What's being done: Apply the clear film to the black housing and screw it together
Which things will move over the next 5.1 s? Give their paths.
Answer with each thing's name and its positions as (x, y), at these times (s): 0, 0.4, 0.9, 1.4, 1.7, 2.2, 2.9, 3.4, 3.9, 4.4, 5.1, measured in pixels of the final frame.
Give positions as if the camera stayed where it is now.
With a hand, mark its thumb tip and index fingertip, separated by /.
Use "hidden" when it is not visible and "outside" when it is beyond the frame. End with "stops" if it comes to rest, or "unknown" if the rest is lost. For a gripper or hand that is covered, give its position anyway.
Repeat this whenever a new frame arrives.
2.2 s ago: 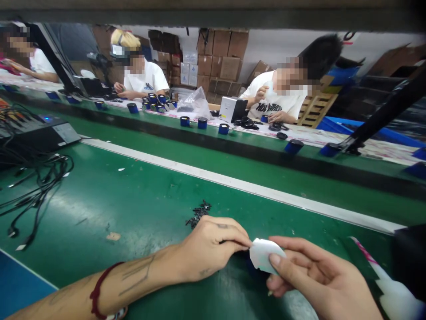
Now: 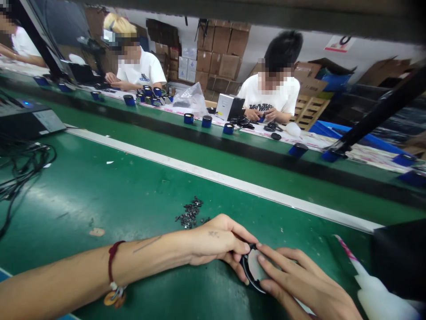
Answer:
round translucent film: (258, 266) (255, 264) (254, 263) (254, 263) (254, 264) (255, 265) (257, 264) (257, 263) (266, 271) (261, 269) (261, 268)
round black and blue housing: (256, 268) (253, 267) (253, 265) (253, 266) (253, 267) (254, 269) (256, 266) (256, 265) (264, 273) (261, 272) (261, 271)
left hand: (248, 253)/(261, 248) (256, 255)/(261, 247) (254, 253)/(263, 247) (261, 252)/(264, 249) (256, 250)/(263, 247) (253, 245)/(265, 247) (263, 259)/(265, 246) (262, 255)/(270, 253) (271, 260)/(269, 255) (257, 255)/(265, 245) (265, 257)/(274, 256)
right hand: (271, 280)/(257, 263) (274, 276)/(255, 262) (283, 279)/(256, 270) (279, 275)/(252, 264) (280, 275)/(255, 261) (269, 278)/(258, 258) (277, 276)/(256, 263) (291, 282)/(258, 264) (275, 272)/(258, 253) (271, 281)/(259, 258) (292, 285)/(266, 269)

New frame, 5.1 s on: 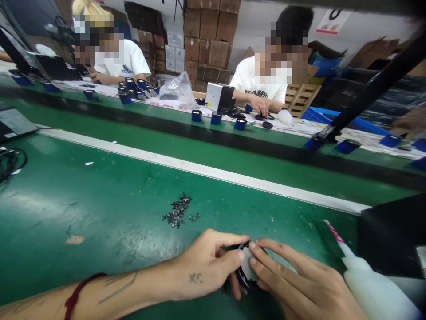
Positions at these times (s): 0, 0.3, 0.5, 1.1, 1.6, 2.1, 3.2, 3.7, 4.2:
left hand: (253, 252)/(262, 249) (253, 250)/(263, 256) (252, 252)/(263, 254) (252, 257)/(256, 241) (260, 273)/(257, 246) (253, 258)/(256, 241) unknown
right hand: (279, 279)/(254, 263) (280, 277)/(252, 260) (281, 276)/(252, 263) (285, 280)/(252, 268) (273, 270)/(255, 276) (272, 271)/(251, 269) (391, 246)/(385, 246) unknown

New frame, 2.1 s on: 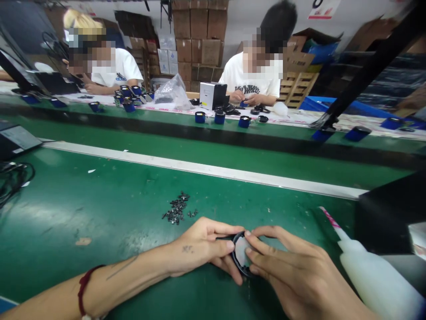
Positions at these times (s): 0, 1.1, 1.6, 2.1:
right hand: (264, 257)/(244, 257) (371, 224)/(367, 226) unknown

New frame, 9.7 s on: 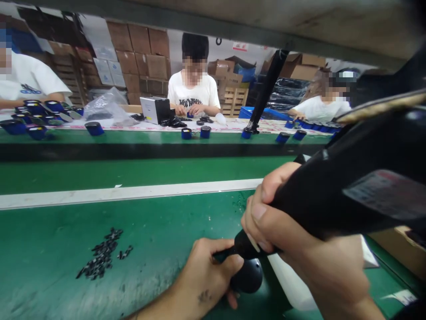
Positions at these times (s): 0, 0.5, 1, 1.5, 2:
round black cover: (247, 273) (245, 264) (245, 267) (245, 268) (246, 264)
black electric screwdriver: (336, 191) hidden hidden (394, 214) hidden
left hand: (251, 257)/(252, 268) (250, 255)/(239, 243) (249, 257)/(242, 243) (251, 258)/(250, 262) (253, 259)/(245, 248)
right hand: (249, 201)/(271, 200) outside outside (290, 217)/(308, 212) outside

